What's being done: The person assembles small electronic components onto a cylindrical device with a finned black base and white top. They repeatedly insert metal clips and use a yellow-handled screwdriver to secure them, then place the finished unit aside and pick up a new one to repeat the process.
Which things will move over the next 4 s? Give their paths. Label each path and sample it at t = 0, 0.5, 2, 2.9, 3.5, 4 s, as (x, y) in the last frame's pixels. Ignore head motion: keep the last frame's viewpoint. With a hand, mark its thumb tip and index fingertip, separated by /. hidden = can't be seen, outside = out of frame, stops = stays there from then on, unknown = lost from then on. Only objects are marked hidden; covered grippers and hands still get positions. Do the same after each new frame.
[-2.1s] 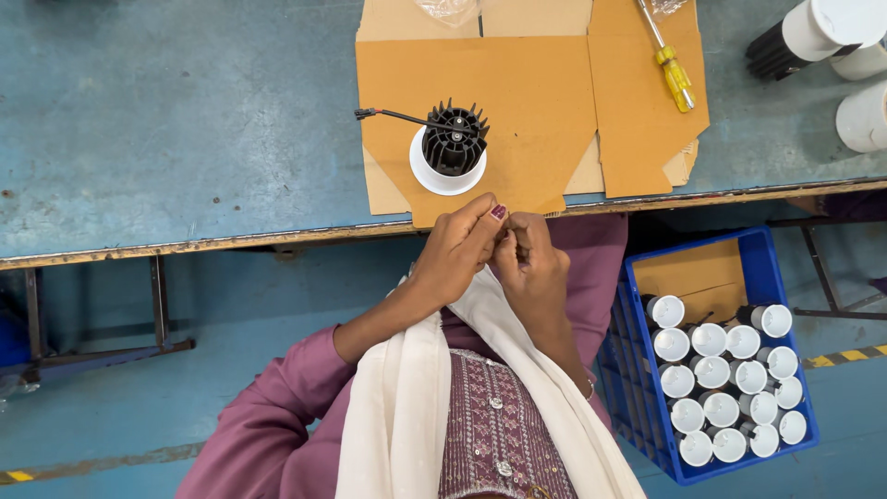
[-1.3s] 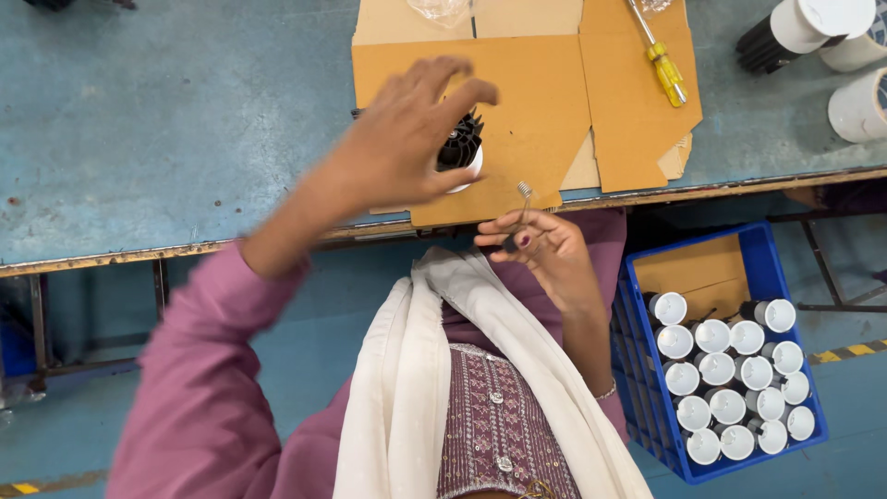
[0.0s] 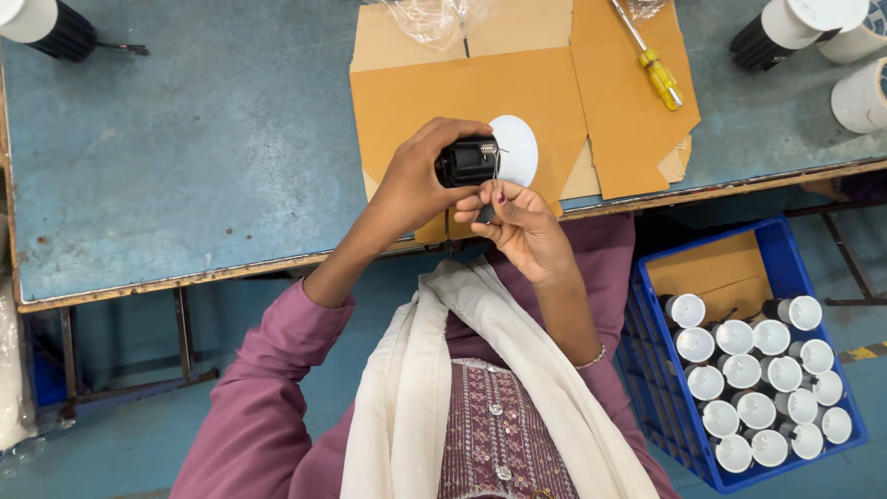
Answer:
finned black and white cylindrical device: (485, 157) (497, 161) (509, 172) (507, 176) (517, 171) (502, 146)
yellow-handled screwdriver: (650, 60) (650, 60) (650, 60) (650, 60) (650, 60) (669, 66)
metal spring clip with black tab: (492, 175) (502, 184) (519, 175) (522, 181) (532, 180) hidden
left hand: (480, 190)/(485, 132) (484, 191)/(503, 148) (507, 184)/(513, 162) (507, 184)/(522, 162) (542, 157)/(568, 113) (700, 122)/(720, 85)
right hand: (503, 191)/(490, 199) (506, 200)/(489, 208) (525, 196)/(519, 147) (526, 185)/(521, 159) (529, 189)/(544, 187) (504, 207)/(511, 195)

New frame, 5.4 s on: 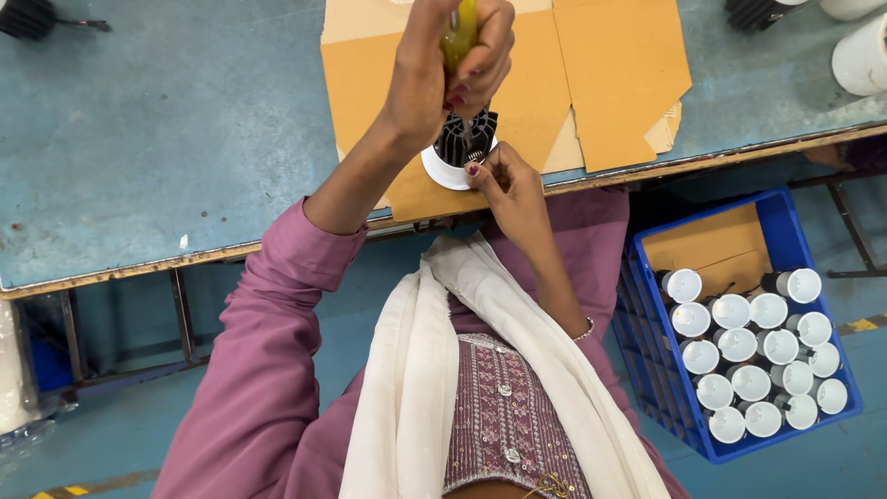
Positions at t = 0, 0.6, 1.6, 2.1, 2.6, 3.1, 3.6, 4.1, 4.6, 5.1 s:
finned black and white cylindrical device: (462, 144) (472, 149) (473, 136) (481, 139) (486, 141) (489, 142) (480, 96) (478, 77) stops
yellow-handled screwdriver: (460, 42) (514, 56) (495, 38) (514, 38) (522, 40) (524, 44) (439, 72) (356, 93) (331, 110) (334, 118)
metal spring clip with black tab: hidden hidden hidden hidden hidden hidden hidden outside outside (520, 196)
left hand: outside/(451, 72) (518, 2)/(496, 84) outside/(483, 45) outside/(503, 59) outside/(505, 62) outside/(511, 61) (431, 70)/(450, 84) (417, 141)/(401, 131) (380, 123)/(384, 125) (510, 185)/(504, 191)
right hand: (469, 166)/(484, 178) (477, 159)/(487, 172) (492, 147)/(493, 166) (470, 157)/(499, 161) (472, 158)/(504, 166) (475, 162)/(499, 165) (463, 124)/(493, 53) outside outside (518, 201)/(519, 186)

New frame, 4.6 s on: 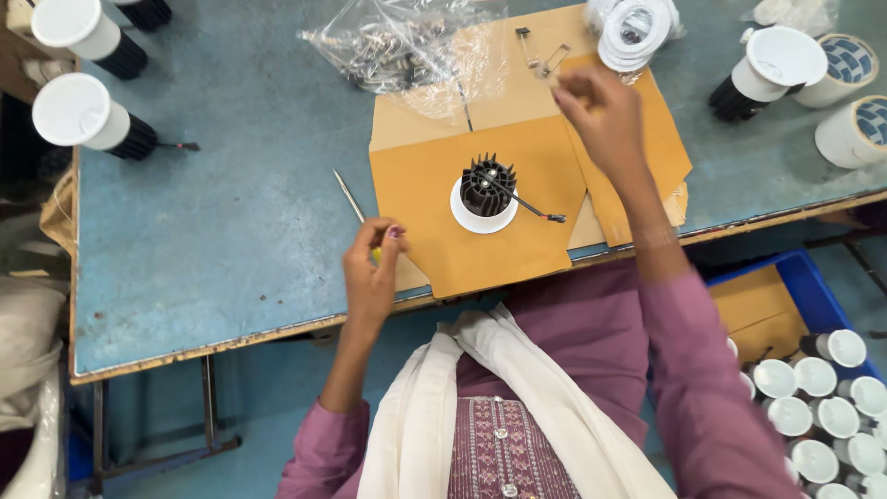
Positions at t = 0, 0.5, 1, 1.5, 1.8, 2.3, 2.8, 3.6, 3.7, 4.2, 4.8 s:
finned black and white cylindrical device: (485, 194) (485, 194) (485, 194) (485, 194) (502, 196) (506, 200) (487, 206) (489, 210) (490, 210) (493, 215) (498, 217)
metal spring clip with black tab: (557, 83) (525, 288) (504, 287) (529, 263) (540, 257) (554, 253) (500, 222) (492, 228) (496, 228) (500, 222) (511, 224)
left hand: (403, 231)/(406, 232) (515, 280)/(510, 284) (499, 256)/(496, 286) (483, 224)/(488, 154) (519, 223)/(491, 156) (492, 209)/(538, 186) (480, 235)/(480, 192) (482, 208)/(486, 197) (483, 210)/(485, 199) (485, 215)/(489, 202) (497, 215)/(499, 202)
right hand: (555, 99)/(560, 84) (523, 292)/(524, 279) (515, 286)/(516, 277) (530, 279)/(511, 267) (548, 267)/(522, 263) (564, 263)/(547, 270) (510, 231)/(497, 245) (497, 235)/(484, 252) (500, 235)/(487, 251) (506, 233)/(503, 249) (513, 234)/(503, 186)

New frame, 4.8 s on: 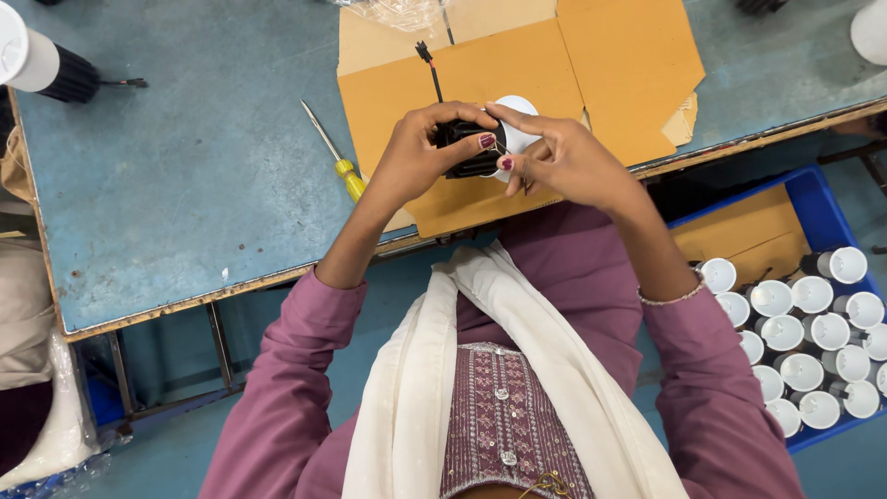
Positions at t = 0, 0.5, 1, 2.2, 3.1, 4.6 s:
finned black and white cylindrical device: (485, 143) (491, 146) (496, 150) (497, 152) (473, 169) (473, 171)
yellow-handled screwdriver: (344, 168) (344, 168) (344, 168) (333, 169) (409, 103) (552, 168)
metal spring clip with black tab: (500, 150) (502, 146) (508, 147) (518, 173) (478, 192) hidden
left hand: (485, 140)/(487, 125) (489, 151)/(498, 127) (493, 153)/(507, 132) (330, 206)/(353, 166) (356, 55)/(424, 120) (586, 152)/(560, 174)
right hand: (502, 162)/(491, 105) (508, 161)/(499, 116) (516, 159)/(508, 129) (509, 179)/(523, 184) (473, 196)/(495, 200) (490, 204)/(493, 193)

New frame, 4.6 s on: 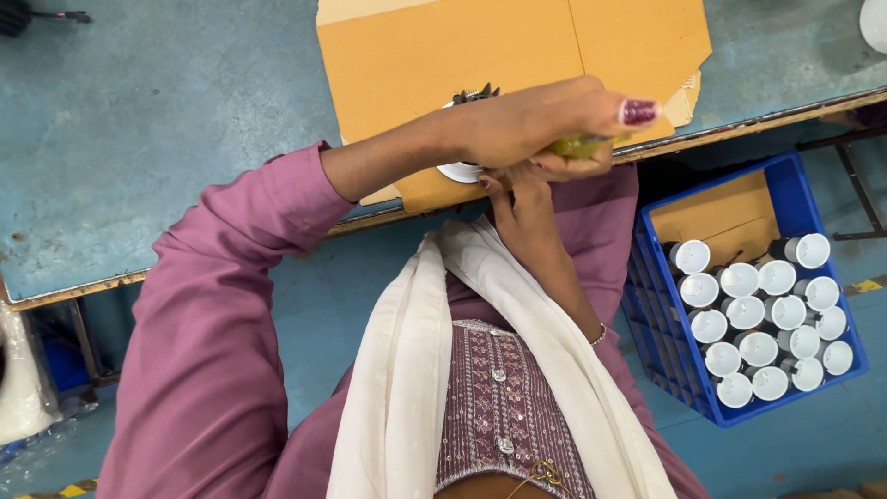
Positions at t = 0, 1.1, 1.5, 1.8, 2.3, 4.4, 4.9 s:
finned black and white cylindrical device: (468, 139) (480, 138) (484, 132) (485, 130) (489, 127) outside outside
finned black and white cylindrical device: (11, 14) (11, 14) (11, 14) (11, 14) (11, 14) outside (187, 4)
yellow-handled screwdriver: (568, 146) (570, 34) (570, 26) (564, 26) (595, 32) (349, 114) (685, 0)
metal spring clip with black tab: hidden (505, 152) (509, 142) (507, 141) (516, 130) hidden hidden
left hand: (611, 129)/(570, 151) outside/(523, 58) outside/(521, 52) outside/(519, 54) outside/(533, 60) outside (218, 68)/(139, 11)
right hand: (485, 177)/(488, 165) (516, 152)/(516, 171) (499, 154)/(518, 146) (497, 155)/(510, 142) (464, 157)/(531, 107) (404, 139)/(414, 111) (714, 31)/(738, 23)

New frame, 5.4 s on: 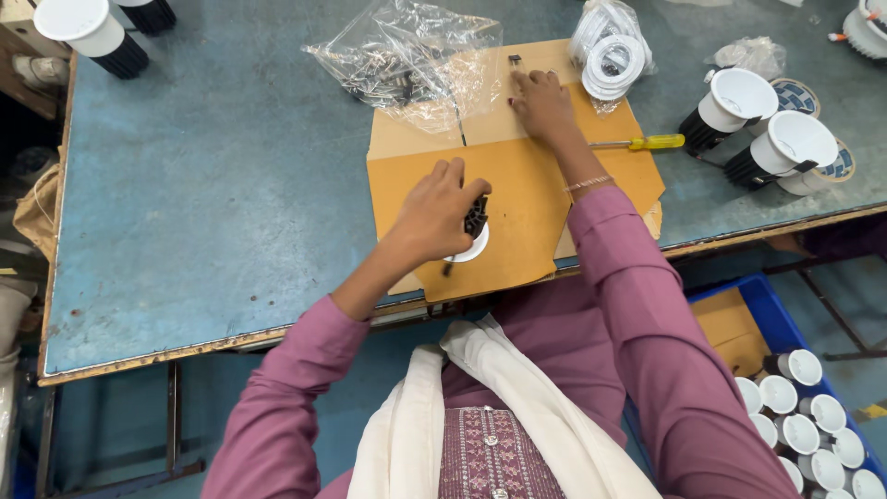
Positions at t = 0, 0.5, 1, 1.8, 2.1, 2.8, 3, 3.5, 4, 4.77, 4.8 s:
finned black and white cylindrical device: (467, 226) (443, 236) (443, 236) (443, 236) (443, 236) (443, 236) (443, 236) (443, 236) (443, 236) (475, 232) (476, 232)
metal spring clip with black tab: (516, 67) (542, 125) (552, 255) (547, 325) (551, 319) (520, 307) (522, 304) (515, 305) (532, 280) (500, 254) (498, 254)
metal spring clip with black tab: (542, 121) (559, 152) (540, 157) stops
left hand: (466, 225)/(487, 187) (459, 229)/(449, 181) (541, 268)/(537, 244) (528, 302)/(536, 281) (522, 298)/(516, 291) (509, 282)/(510, 304) (510, 279)/(515, 309) (510, 275)/(508, 310) (480, 263)/(490, 187) (464, 258)/(469, 222) (464, 257)/(470, 222)
right hand: (515, 98)/(517, 74) (557, 145)/(554, 133) (576, 240)/(559, 246) (552, 296)/(538, 297) (530, 300)/(522, 312) (525, 293)/(518, 297) (536, 298)/(527, 300) (526, 311)/(518, 312) (532, 301)/(528, 277) (507, 268)/(494, 272) (504, 266)/(492, 271)

